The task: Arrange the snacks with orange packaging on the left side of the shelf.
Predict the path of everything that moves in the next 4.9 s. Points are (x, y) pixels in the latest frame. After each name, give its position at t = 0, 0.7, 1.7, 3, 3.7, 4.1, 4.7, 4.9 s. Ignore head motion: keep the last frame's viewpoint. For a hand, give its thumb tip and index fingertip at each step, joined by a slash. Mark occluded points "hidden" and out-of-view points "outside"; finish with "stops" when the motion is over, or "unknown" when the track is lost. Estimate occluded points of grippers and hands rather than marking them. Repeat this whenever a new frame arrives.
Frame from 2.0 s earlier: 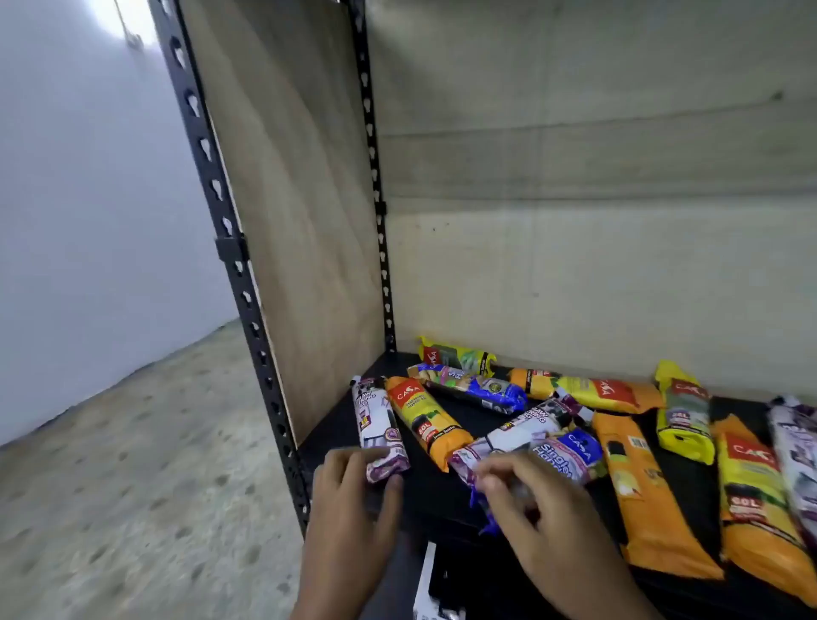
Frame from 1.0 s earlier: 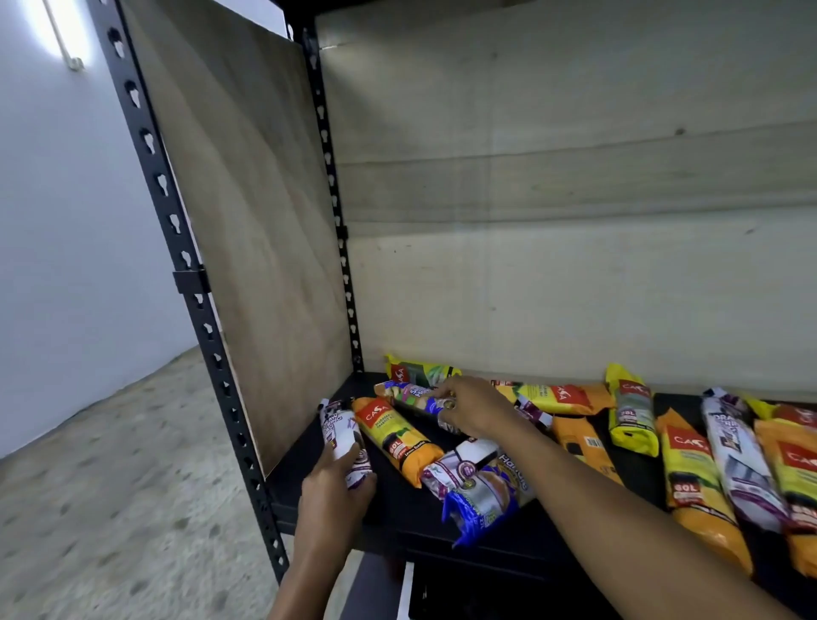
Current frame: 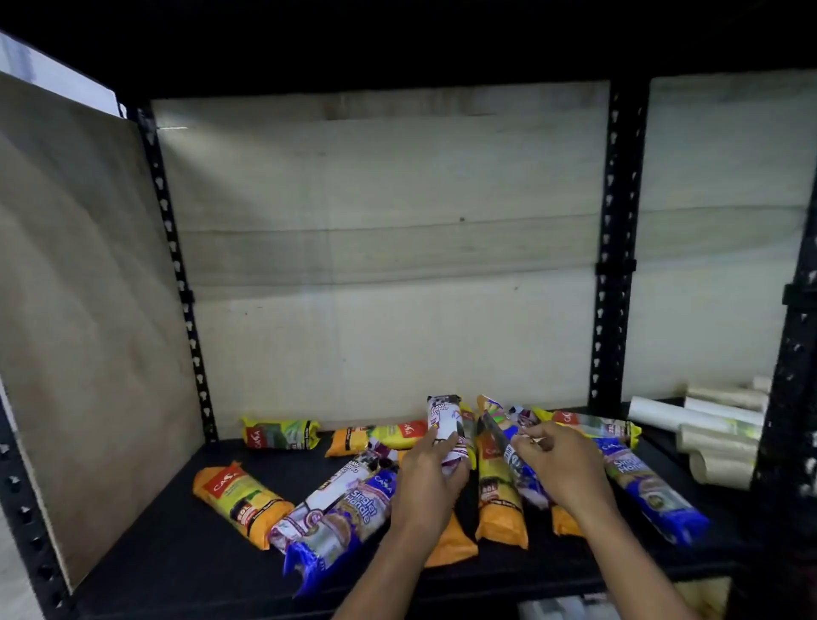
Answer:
orange packet: (243, 502) (243, 502) (243, 502) (243, 502) (243, 502) (240, 502) (212, 515) (204, 522)
orange packet: (498, 490) (498, 490) (512, 499) (189, 503) (170, 526) (161, 513) (156, 523) (147, 527)
orange packet: (566, 518) (566, 518) (570, 470) (302, 451) (257, 466) (258, 465) (246, 484) (242, 495)
white and purple packet: (447, 428) (472, 420) (476, 438) stops
blue packet: (511, 447) (510, 430) (510, 447) stops
left hand: (468, 460)/(452, 429) (485, 457)/(473, 418) (530, 512)/(497, 476) (207, 537)/(180, 536) (205, 543)/(174, 542) (241, 515)/(217, 500) (206, 569)/(199, 526) (184, 590)/(187, 548)
right hand: (517, 435)/(522, 432) (504, 431)/(509, 429) (541, 510)/(567, 490) (313, 474)/(315, 445) (276, 489)/(276, 470) (276, 494)/(267, 462) (208, 551)/(223, 509) (187, 576)/(215, 516)

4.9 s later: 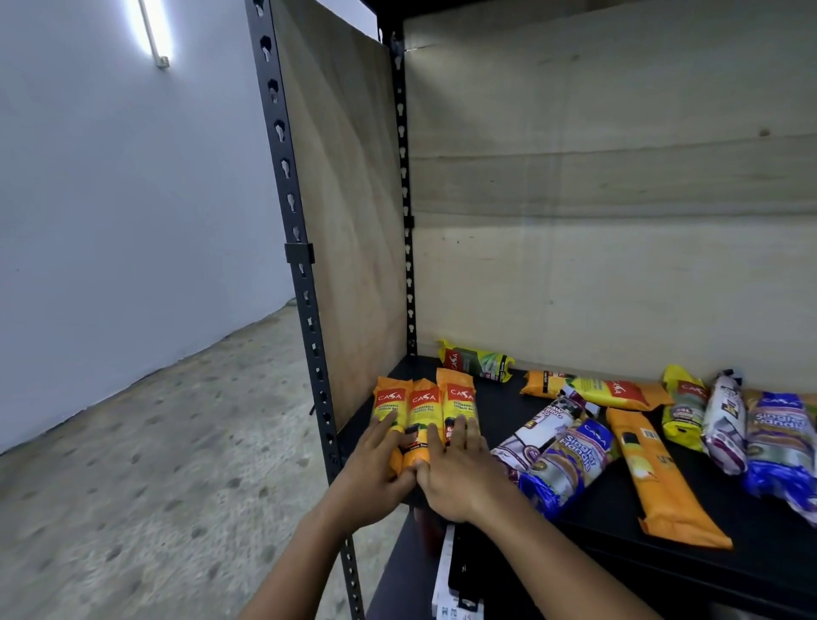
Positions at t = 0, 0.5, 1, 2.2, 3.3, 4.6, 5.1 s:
orange packet: (458, 407) (457, 418) (465, 422) stops
orange packet: (595, 390) (595, 390) (595, 390) (605, 390) (421, 379) (386, 423) (386, 423)
orange packet with barcode: (661, 479) (661, 479) (661, 479) (648, 455) (499, 414) (456, 428) (456, 428)
left hand: (418, 467)/(415, 435) (396, 469)/(406, 426) (414, 458)/(427, 409) (548, 396)/(566, 379) (423, 403)/(402, 386) (471, 421)/(471, 410) (506, 470)/(539, 429)
right hand: (418, 457)/(435, 417) (395, 475)/(421, 441) (434, 436)/(442, 408) (633, 474)/(636, 439) (479, 422)/(493, 400) (507, 406)/(506, 400) (524, 490)/(542, 444)

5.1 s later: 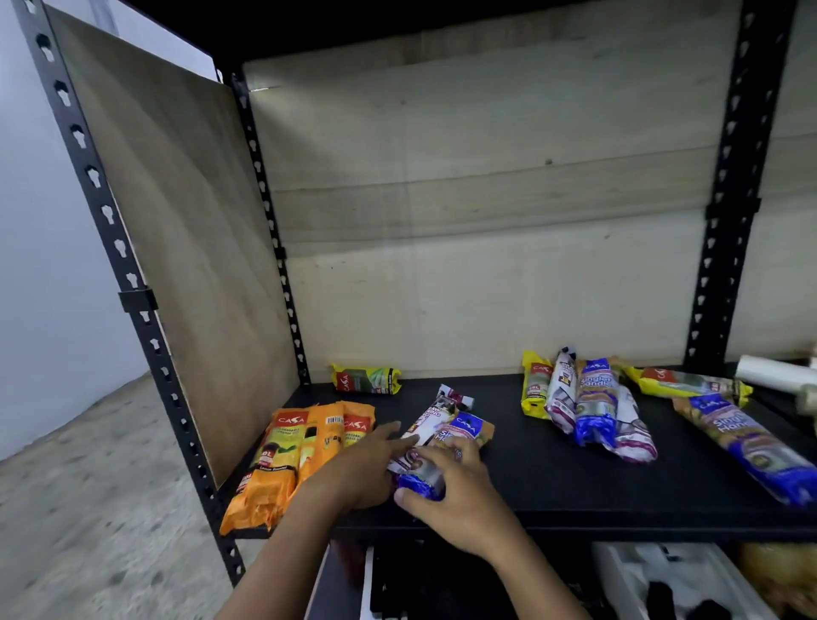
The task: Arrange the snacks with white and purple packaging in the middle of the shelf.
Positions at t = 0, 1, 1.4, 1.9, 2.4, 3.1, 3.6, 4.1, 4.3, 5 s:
white and purple packet: (563, 390) (563, 390) (563, 390) (563, 390) (563, 390) (573, 379) (572, 378) (556, 376) (524, 379) (442, 441)
white and purple packet: (428, 426) (399, 441) (400, 442) (406, 437) stops
white and purple packet: (631, 426) (631, 426) (631, 426) (631, 426) (631, 426) (628, 413) (626, 417) (630, 394) (610, 373) (508, 458)
blue packet: (443, 454) (470, 393) (466, 386) (472, 390) (483, 386) stops
left hand: (391, 477)/(417, 431) (400, 481)/(405, 440) (399, 486)/(407, 440) (451, 496)/(434, 439) (540, 468)/(531, 439) (562, 424)/(575, 375) (555, 427)/(573, 389) (543, 407)/(553, 385) (517, 416)/(522, 388) (447, 499)/(447, 463)
right hand: (398, 491)/(416, 444) (463, 412)/(458, 393) (454, 408)/(451, 387) (471, 404)/(470, 379) (535, 394)/(529, 376) (619, 443)/(622, 389) (625, 445)/(631, 404) (649, 408)/(652, 393) (630, 404)/(628, 383) (528, 496)/(523, 479)

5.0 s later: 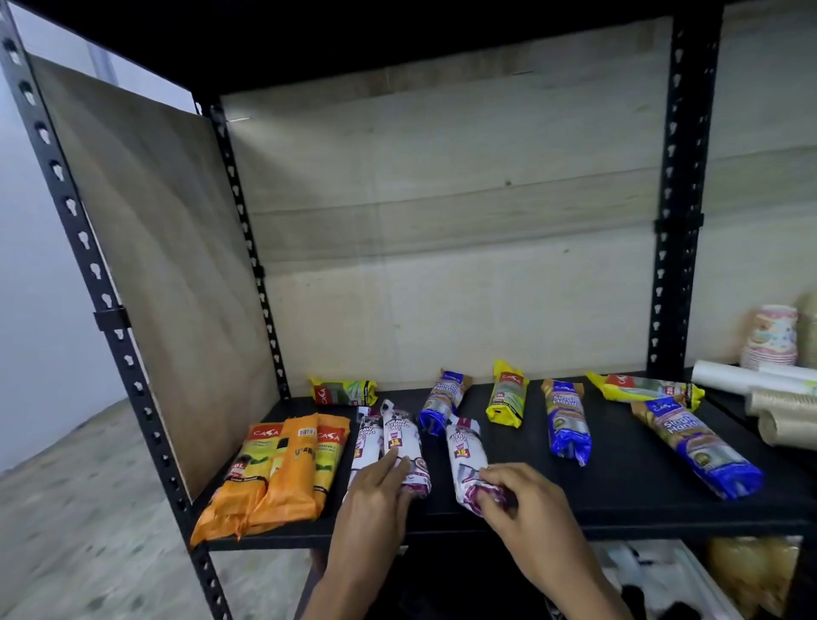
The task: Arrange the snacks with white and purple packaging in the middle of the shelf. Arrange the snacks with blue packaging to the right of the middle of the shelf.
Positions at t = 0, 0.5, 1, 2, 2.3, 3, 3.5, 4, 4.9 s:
white and purple packet: (405, 447) (404, 459) (395, 455) (403, 464) stops
white and purple packet: (470, 463) (442, 458) (435, 458) (438, 473) stops
blue packet: (567, 419) (567, 419) (567, 419) (567, 419) (557, 396) (563, 396) (544, 403) (525, 434) (513, 437)
blue packet: (443, 400) (443, 400) (443, 400) (443, 400) (453, 382) (458, 381) (452, 349) (468, 423) (478, 442)
left hand: (409, 504)/(410, 468) (405, 516)/(408, 481) (400, 512)/(409, 472) (443, 414)/(436, 401) (443, 395)/(429, 377) (437, 390)/(428, 380) (438, 364)/(433, 352) (466, 418)/(461, 413) (483, 450)/(475, 439)
right hand: (481, 497)/(477, 481) (448, 497)/(445, 475) (435, 496)/(435, 474) (504, 422)/(507, 411) (534, 415)/(546, 388) (552, 424)/(564, 401) (538, 431)/(544, 404) (522, 463)/(527, 435) (505, 455)/(506, 437)

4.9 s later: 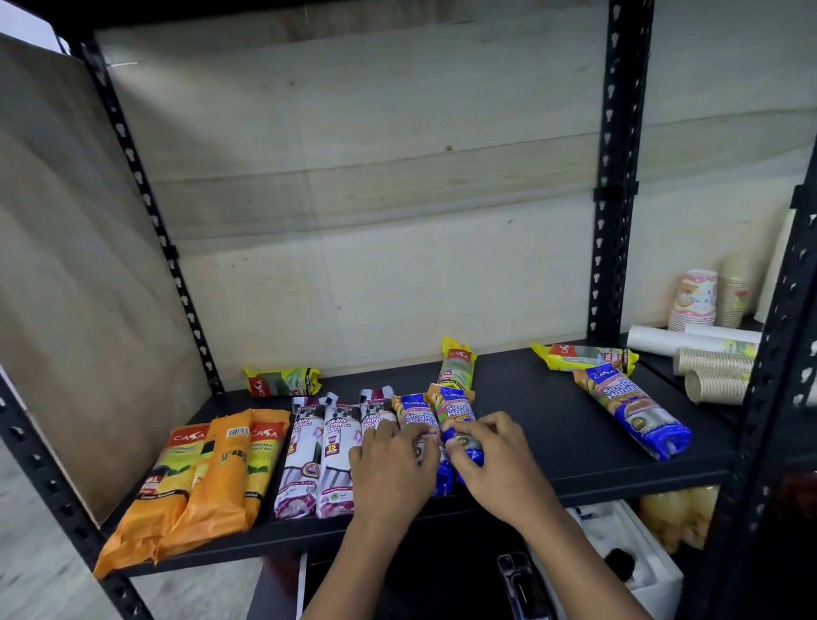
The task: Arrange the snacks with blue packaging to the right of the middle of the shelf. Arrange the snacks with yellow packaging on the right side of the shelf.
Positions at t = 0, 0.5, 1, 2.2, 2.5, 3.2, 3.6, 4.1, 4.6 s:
blue packet: (456, 424) (468, 431) (468, 431) (473, 452) (466, 447) stops
blue packet: (419, 432) (419, 436) (419, 436) (419, 436) (419, 435) (422, 451) stops
blue packet: (634, 409) (634, 409) (612, 393) (506, 424) (503, 426) (504, 433) stops
left hand: (430, 434)/(421, 423) (475, 425)/(465, 411) (529, 430)/(517, 411) (484, 414)/(477, 397) (442, 422)/(438, 411) (384, 397)/(384, 393) (315, 380)/(312, 362) (286, 387)/(294, 365) (283, 375)/(299, 355)
right hand: (452, 438)/(453, 418) (498, 421)/(498, 403) (621, 417)/(635, 387) (509, 433)/(505, 410) (505, 434)/(501, 415) (469, 406)/(472, 390) (428, 370)/(441, 352) (426, 375)/(449, 361) (430, 361)/(450, 364)

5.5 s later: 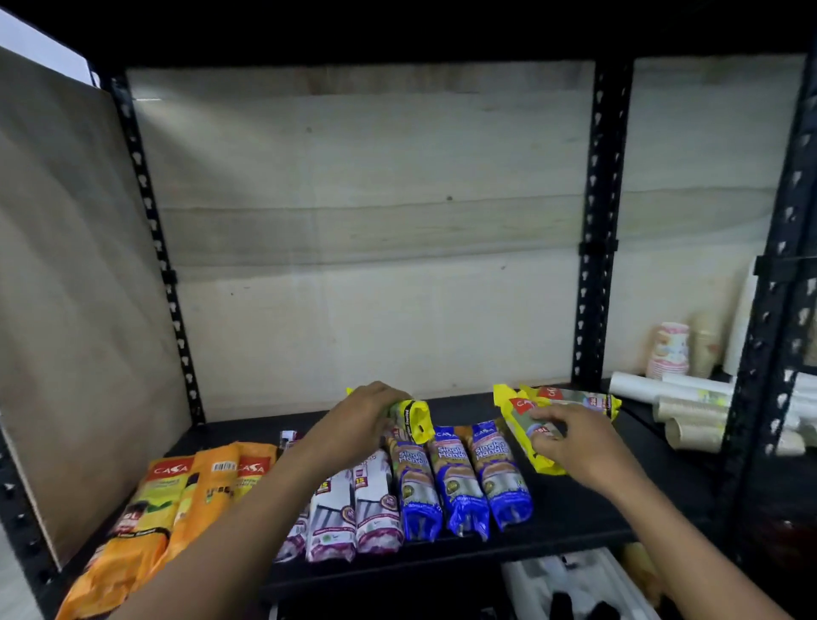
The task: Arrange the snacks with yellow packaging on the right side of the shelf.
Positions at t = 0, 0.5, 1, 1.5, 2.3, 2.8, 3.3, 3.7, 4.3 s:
yellow packet: (398, 417) (453, 453) (458, 448) (451, 443) (596, 460) (608, 470) stops
yellow packet: (530, 428) (531, 457) (530, 459) (534, 459) (535, 442) stops
yellow packet: (577, 403) (577, 403) (577, 403) (577, 403) (577, 403) (577, 403) (577, 403) (577, 403) (560, 400)
left hand: (387, 423)/(412, 400) (428, 445)/(476, 430) (489, 466)/(477, 413) (486, 464)/(471, 426) (620, 498)/(615, 444) (623, 511)/(624, 461) (620, 511)/(625, 452) (627, 509)/(626, 450) (621, 512)/(616, 454)
right hand: (536, 438)/(529, 416) (534, 480)/(531, 448) (530, 475)/(531, 448) (530, 475)/(532, 450) (635, 463)/(630, 446) (646, 483)/(643, 465) (648, 489)/(644, 472) (624, 434)/(622, 416) (585, 414)/(573, 390)

